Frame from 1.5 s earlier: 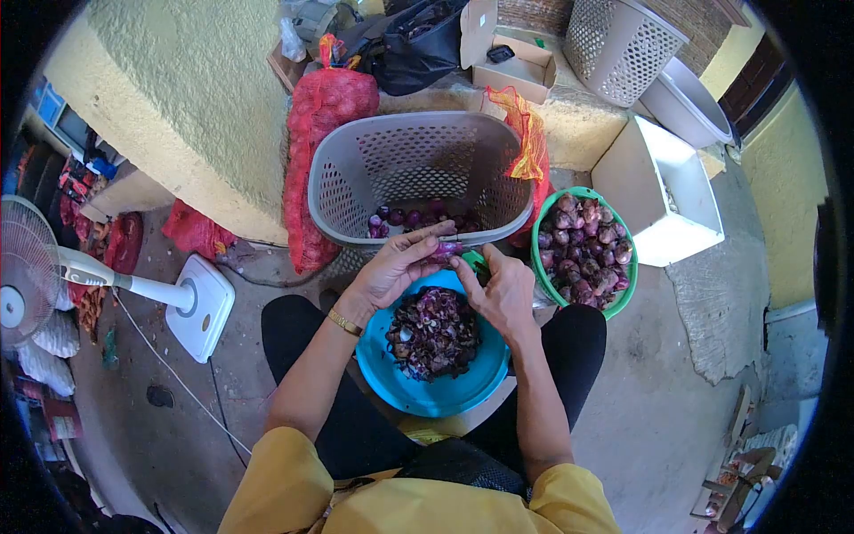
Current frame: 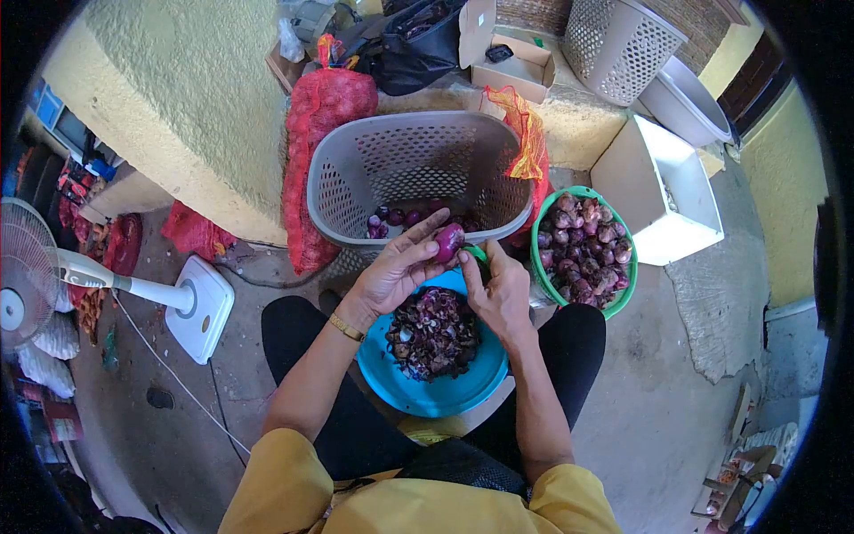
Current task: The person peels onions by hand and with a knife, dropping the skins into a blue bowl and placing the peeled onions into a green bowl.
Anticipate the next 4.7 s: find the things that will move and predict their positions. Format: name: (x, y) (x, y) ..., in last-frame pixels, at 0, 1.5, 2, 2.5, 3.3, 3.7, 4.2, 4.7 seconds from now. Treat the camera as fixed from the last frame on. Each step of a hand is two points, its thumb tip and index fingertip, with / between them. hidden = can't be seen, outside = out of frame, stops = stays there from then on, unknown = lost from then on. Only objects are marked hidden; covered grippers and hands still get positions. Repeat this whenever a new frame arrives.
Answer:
green-handled knife: (475, 252) (471, 250) (479, 248) (504, 241) (507, 251) (485, 257) (481, 263) (478, 264)
left hand: (432, 244)/(447, 215) (437, 247)/(450, 224) (439, 246)/(452, 227) (435, 245)/(448, 222) (421, 243)/(451, 217) (419, 249)/(451, 220) (422, 256)/(453, 232) (422, 262)/(454, 233)
right hand: (460, 257)/(477, 258) (463, 257)/(479, 264) (469, 252)/(484, 259) (484, 239)/(489, 234) (508, 236)/(493, 231) (462, 255)/(473, 255) (455, 264)/(476, 267) (455, 266)/(478, 271)

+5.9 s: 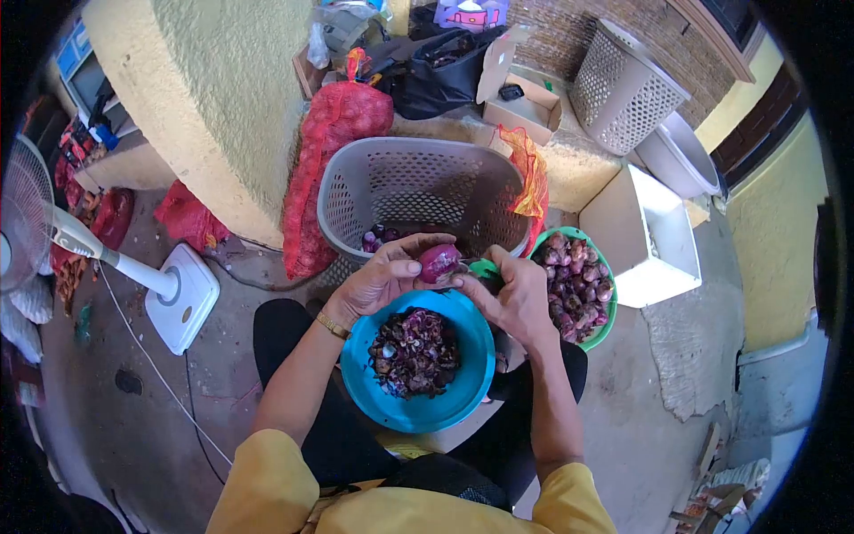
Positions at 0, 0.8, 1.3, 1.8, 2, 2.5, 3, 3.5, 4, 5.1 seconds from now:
green-handled knife: (482, 270) (468, 258) (475, 259) (473, 254) (469, 256) (462, 261) (461, 261) (460, 264) (459, 258) (459, 256)
left hand: (419, 262)/(451, 238) (418, 253)/(445, 231) (425, 255)/(450, 235) (425, 229)/(461, 243) (427, 228)/(458, 235) (436, 240)/(458, 237) (435, 237)/(455, 235) (427, 228)/(452, 225) stops
right hand: (457, 283)/(489, 278) (444, 271)/(470, 267) (451, 274)/(480, 265) (447, 273)/(477, 260) (442, 275)/(472, 259) (438, 282)/(467, 263) (438, 276)/(469, 266) (439, 274)/(466, 265) (439, 268)/(466, 260) (441, 266)/(461, 251)

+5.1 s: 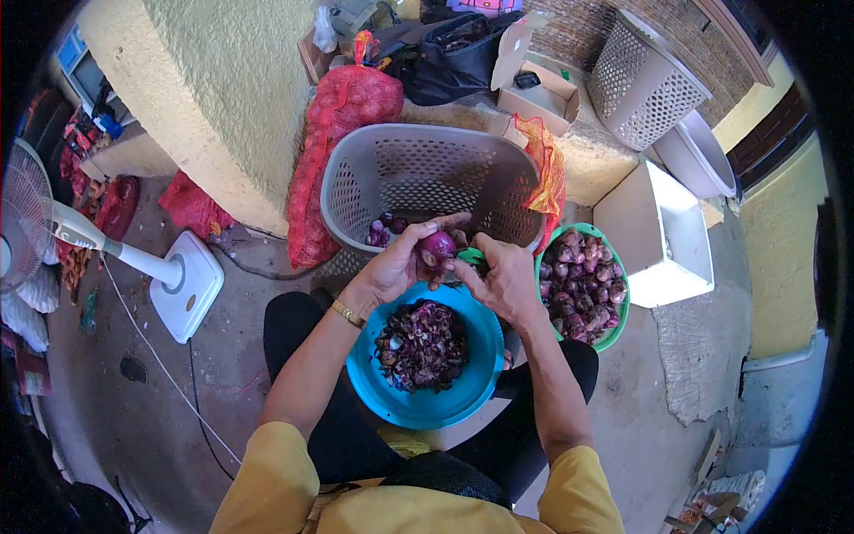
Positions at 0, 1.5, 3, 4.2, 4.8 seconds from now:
green-handled knife: (470, 256) (462, 270) (490, 274) (479, 272) (461, 263)
left hand: (433, 221)/(464, 218) (422, 209)/(450, 207) (431, 269)/(430, 229) (443, 257)/(441, 235) (439, 254)/(437, 235)
right hand: (450, 267)/(472, 251) (447, 278)/(473, 267) (496, 268)/(481, 256) (477, 296)/(490, 270) (462, 296)/(474, 258)

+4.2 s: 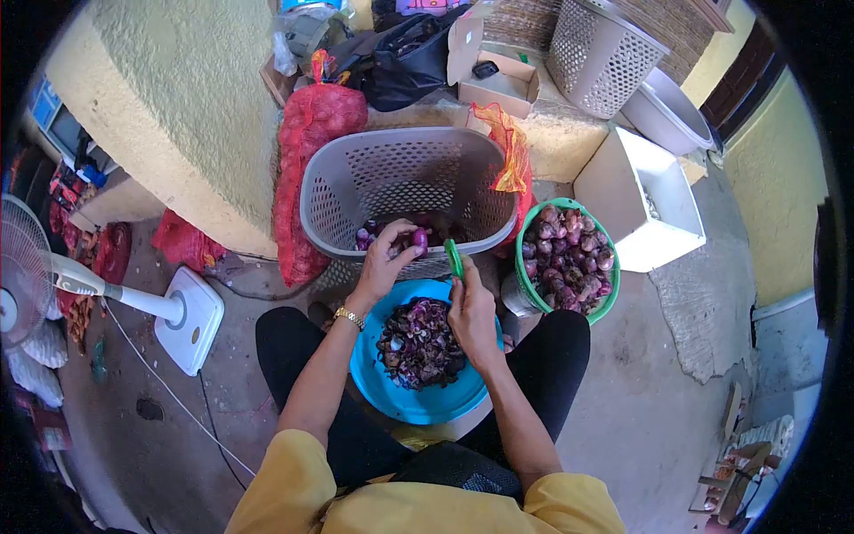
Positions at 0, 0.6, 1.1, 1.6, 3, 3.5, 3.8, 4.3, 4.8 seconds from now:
green-handled knife: (454, 258) (436, 252) (433, 250) (429, 246) (433, 268) (439, 267) (432, 259) stops
right hand: (456, 281)/(464, 254) (442, 283)/(446, 244) (443, 295)/(441, 243) (436, 297)/(440, 240) (436, 313)/(442, 265) (448, 313)/(454, 264) (440, 308)/(445, 258) (440, 307)/(444, 254) (436, 305)/(438, 254)

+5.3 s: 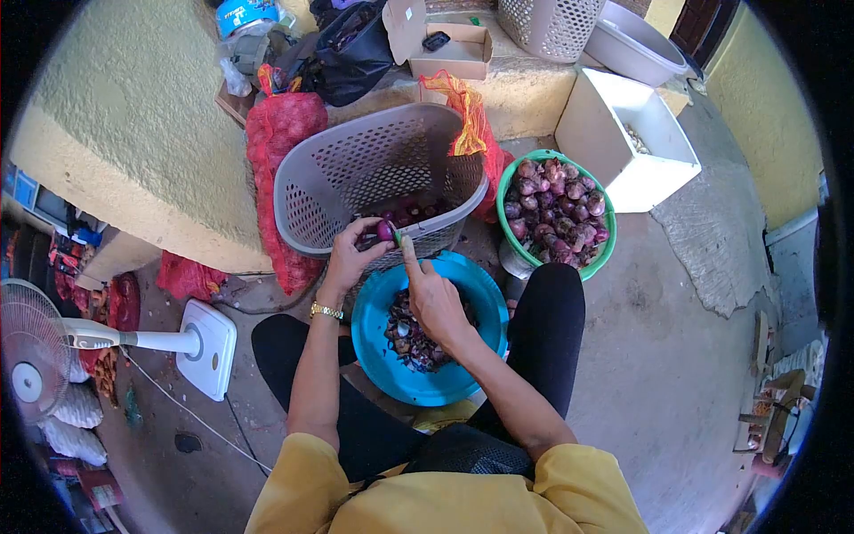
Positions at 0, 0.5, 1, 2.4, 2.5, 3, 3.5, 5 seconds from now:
red onion: (384, 231) (382, 230) (384, 230) (383, 232) (385, 231) (370, 223) (318, 231) (386, 223)
green-handled knife: (399, 238) (397, 241) (403, 247) (411, 249) (406, 249) (421, 246) (418, 211) (408, 234)
left hand: (389, 247)/(382, 223) (387, 240)/(380, 222) (388, 239)/(382, 222) (385, 243)/(376, 223) (385, 242)/(376, 223) (368, 235)/(358, 208) (318, 253)/(308, 210) (392, 230)/(383, 212)
right hand: (420, 290)/(411, 236) (420, 293)/(409, 240) (425, 298)/(412, 246) (428, 290)/(426, 242) (424, 292)/(420, 244) (425, 271)/(432, 231) (421, 230)/(415, 229) (418, 259)/(417, 223)

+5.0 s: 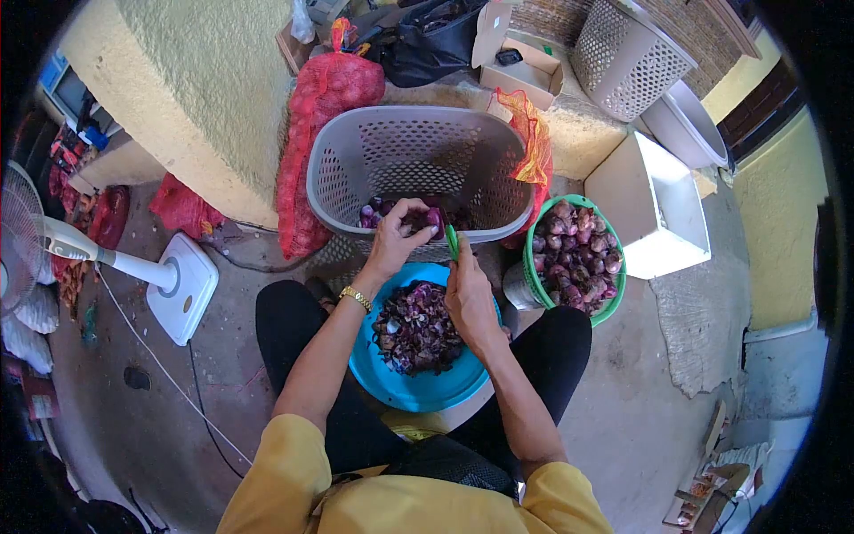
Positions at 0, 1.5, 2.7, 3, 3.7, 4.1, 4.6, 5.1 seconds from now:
green-handled knife: (452, 242) (447, 238) (441, 249) (438, 249) (437, 251) (434, 254) stops
left hand: (433, 231)/(428, 210) (432, 228)/(428, 209) (430, 243)/(429, 214) (427, 240)/(422, 211) (425, 242)/(423, 214) (424, 245)/(423, 221) (425, 237)/(426, 214) (423, 252)/(422, 217)
right hand: (455, 269)/(466, 233) (453, 288)/(460, 234) (444, 302)/(457, 249) (441, 297)/(454, 248) (438, 300)/(452, 249) (434, 303)/(448, 252) (434, 304)/(450, 257) (436, 308)/(452, 260)

